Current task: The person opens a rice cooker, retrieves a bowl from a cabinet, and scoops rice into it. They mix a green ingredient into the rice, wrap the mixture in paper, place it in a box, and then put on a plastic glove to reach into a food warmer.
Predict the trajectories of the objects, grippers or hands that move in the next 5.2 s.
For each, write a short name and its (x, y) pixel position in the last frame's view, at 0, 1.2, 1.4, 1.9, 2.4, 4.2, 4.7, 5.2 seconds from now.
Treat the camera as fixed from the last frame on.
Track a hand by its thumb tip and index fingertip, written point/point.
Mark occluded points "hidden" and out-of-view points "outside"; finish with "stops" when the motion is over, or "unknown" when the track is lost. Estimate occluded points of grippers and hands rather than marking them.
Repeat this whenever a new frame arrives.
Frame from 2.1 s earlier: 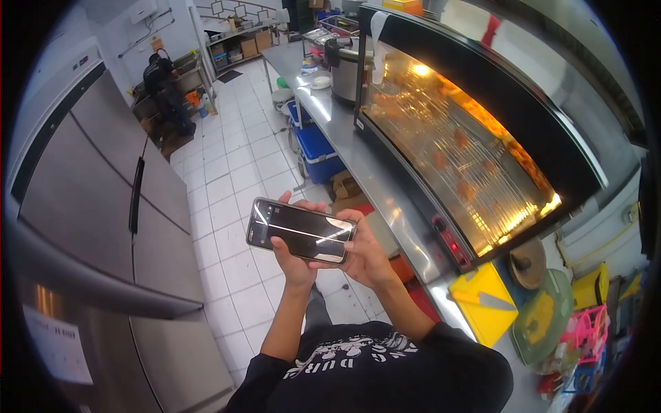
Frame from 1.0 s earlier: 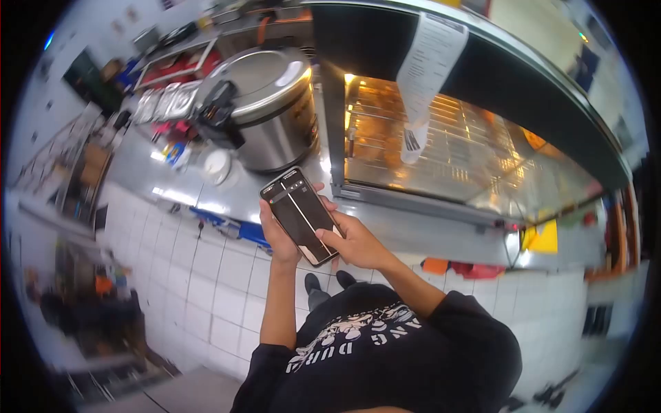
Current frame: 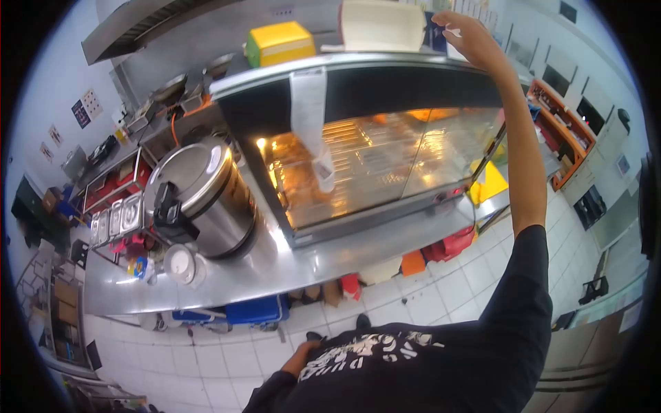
red and white paper food box: (382, 26) (387, 30) (392, 32) (372, 22) (498, 24) (315, 250) stops
large silver rice cooker lid: (186, 183) (186, 183) (186, 183) (186, 183) (186, 183) (161, 169) (144, 176) (128, 182)
left hand: (324, 345)/(324, 342) (349, 337)/(350, 337) (371, 282)/(365, 270) (419, 59)/(414, 55) (422, 65)/(413, 41) (149, 172)/(147, 160) unknown
right hand: (444, 28)/(437, 16) (417, 34)/(422, 40) (418, 31)/(415, 37) (408, 21)/(415, 25) (570, 59)/(579, 28) (270, 279)/(265, 278) unknown

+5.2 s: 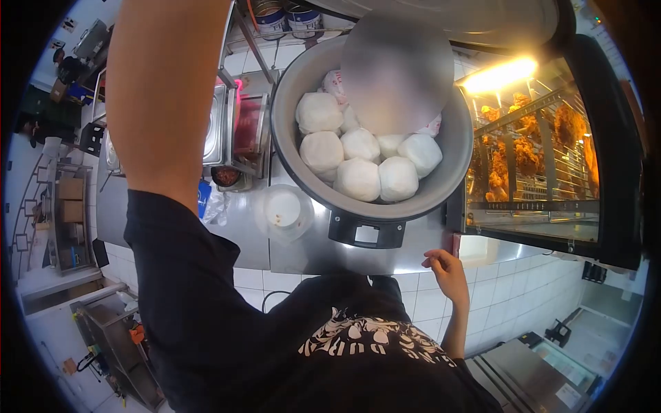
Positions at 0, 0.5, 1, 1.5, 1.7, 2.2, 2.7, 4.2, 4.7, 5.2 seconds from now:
large silver rice cooker lid: (390, 151) (351, 153) (366, 172) (300, 169) stops
stainless steel mixing bowl: hidden hidden hidden hidden hidden hidden hidden (197, 412) (182, 390) (178, 381)

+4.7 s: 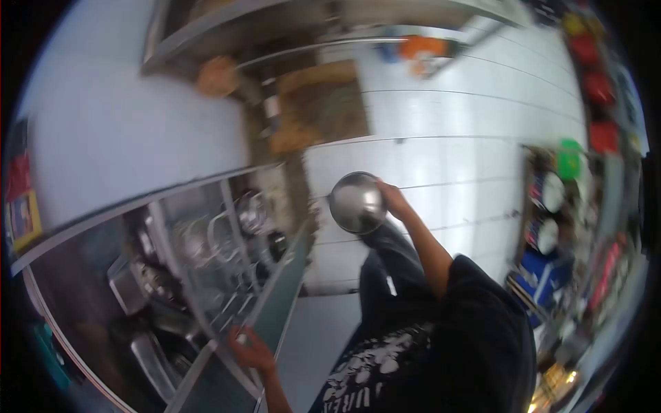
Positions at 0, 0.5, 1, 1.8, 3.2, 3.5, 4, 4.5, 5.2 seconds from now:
frosted glass cabinet door: (279, 294) (302, 313) hidden hidden hidden hidden hidden hidden hidden
stainless steel mixing bowl: (357, 202) (490, 275) (566, 276) (601, 245) (601, 244) (601, 233) (618, 205) (615, 197) (617, 199)
white plastic rice paddle: (555, 287) (555, 287) (555, 287) hidden (539, 290) (540, 275) (537, 255) (557, 214) hidden
left hand: (244, 328)/(236, 329) (409, 313)/(408, 307) (567, 269)/(560, 258) (606, 243)/(603, 231) (605, 246)/(606, 235) (603, 233)/(601, 228) (614, 205)/(612, 203) (612, 196)/(610, 194) (614, 197)/(612, 194)
right hand: (376, 181)/(368, 185) (489, 271)/(486, 269) (561, 294)/(561, 289) (555, 290)/(552, 290) (538, 290)/(534, 290) (540, 272)/(535, 273) (535, 259)/(529, 261) (554, 214)/(551, 216) (569, 195)/(567, 196)

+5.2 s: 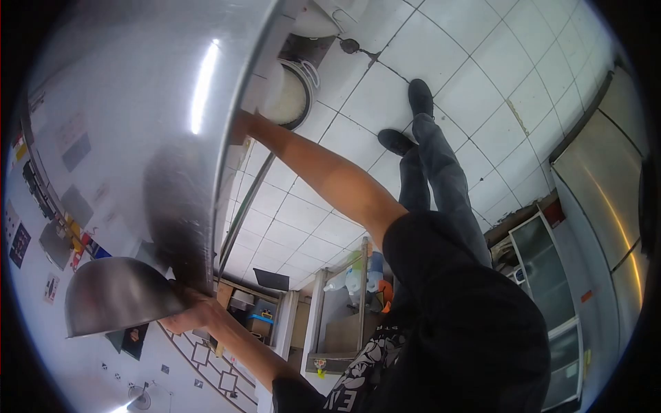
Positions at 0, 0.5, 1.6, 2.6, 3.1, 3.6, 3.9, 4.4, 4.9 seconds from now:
stainless steel mixing bowl: (122, 297) (123, 302) (275, 290) (284, 167) stops
white plastic rice paddle: hidden hidden (247, 99) (267, 107) (262, 107) (257, 102) (274, 80) (276, 104) (278, 104)
left hand: (152, 307)/(144, 284) (156, 313)/(147, 294) (299, 277)/(290, 275) (301, 178)/(288, 183) (295, 181)/(281, 184) (298, 178)/(288, 178) stops
right hand: (221, 109)/(225, 99) (181, 53)/(184, 47) (250, 91)/(250, 87) (269, 102)/(271, 94) (263, 99)/(267, 93) (257, 95)/(257, 89) (268, 76)/(269, 70) (281, 98)/(282, 90) (282, 101)/(283, 95)

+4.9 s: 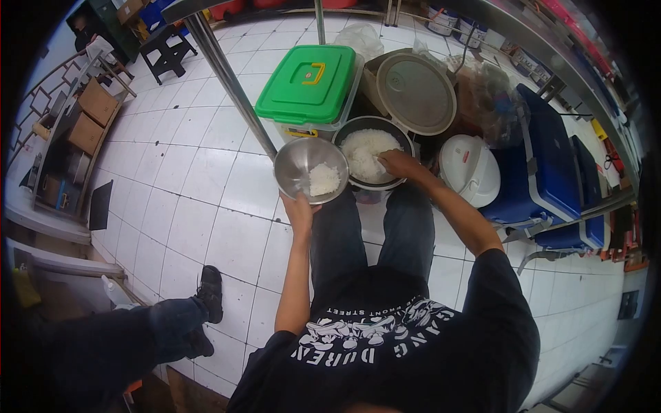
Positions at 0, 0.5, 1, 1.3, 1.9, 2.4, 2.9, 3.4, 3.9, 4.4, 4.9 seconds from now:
stainless steel mixing bowl: (311, 170) (315, 167) (334, 170) (339, 180) (342, 189) (347, 194) (342, 196) (318, 201) (302, 205) (301, 81) outside
white plastic rice paddle: (372, 159) (373, 145) (339, 159) (341, 162) (343, 177) (351, 179) (384, 156) (402, 123) (366, 185) (436, 201) (631, 232)
small white rice cooker lid: (416, 93) (416, 93) (416, 93) (416, 93) (416, 93) (416, 93) (416, 93) (382, 107) (376, 149) (384, 150) (384, 150)
left hand: (301, 193)/(287, 182) (306, 190)/(293, 176) (320, 194)/(308, 177) (322, 205)/(311, 184) (323, 216)/(313, 195) (329, 222)/(317, 200) (326, 223)/(316, 206) (302, 236)/(293, 220) (281, 240)/(274, 222) (190, 171)/(211, 139) outside
right hand: (379, 161)/(381, 163) (381, 145)/(384, 149) (364, 170)/(356, 162) (366, 183)/(359, 176) (370, 186)/(365, 178) (380, 189)/(374, 180) (402, 168)/(403, 157) (412, 149)/(415, 124) (388, 200)/(380, 179) (434, 215)/(435, 200) (632, 239)/(626, 245)

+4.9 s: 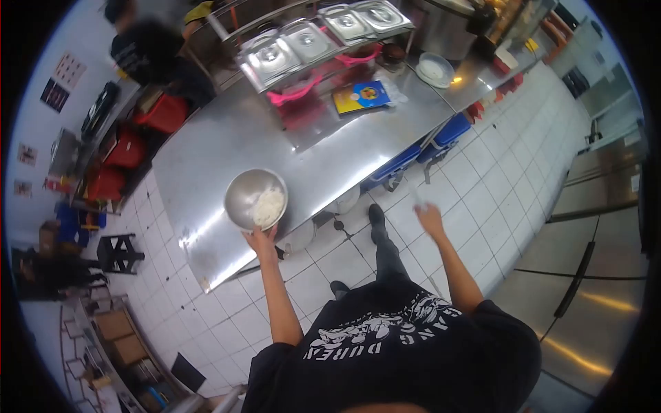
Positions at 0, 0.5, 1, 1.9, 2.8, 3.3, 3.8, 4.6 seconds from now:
white plastic rice paddle: (417, 198) (396, 57) (428, 96) (416, 86) (406, 73) (384, 61) (395, 63) (389, 83)
small black bowl of red chili paste: (391, 55) (398, 47) (425, 80) (420, 87) (416, 73) (414, 80) stops
small empty black bowl: hidden hidden hidden (416, 103) (380, 114) (351, 116) stops
clear tub of green ingredient: hidden hidden (392, 62) (390, 62) (390, 62) hidden hidden (383, 116)
left hand: (258, 224)/(248, 218) (354, 147)/(342, 149) (404, 71)/(383, 50) (420, 99)/(414, 85) (392, 115)/(369, 96) (365, 119)/(333, 109) (384, 113)/(346, 104) (402, 124)/(366, 108)
right hand: (415, 207)/(419, 204) (406, 68)/(403, 56) (436, 104)/(431, 89) (420, 96)/(422, 76) (413, 80)/(414, 61) (387, 67)/(396, 52) (403, 71)/(407, 54) (400, 92)/(397, 91)

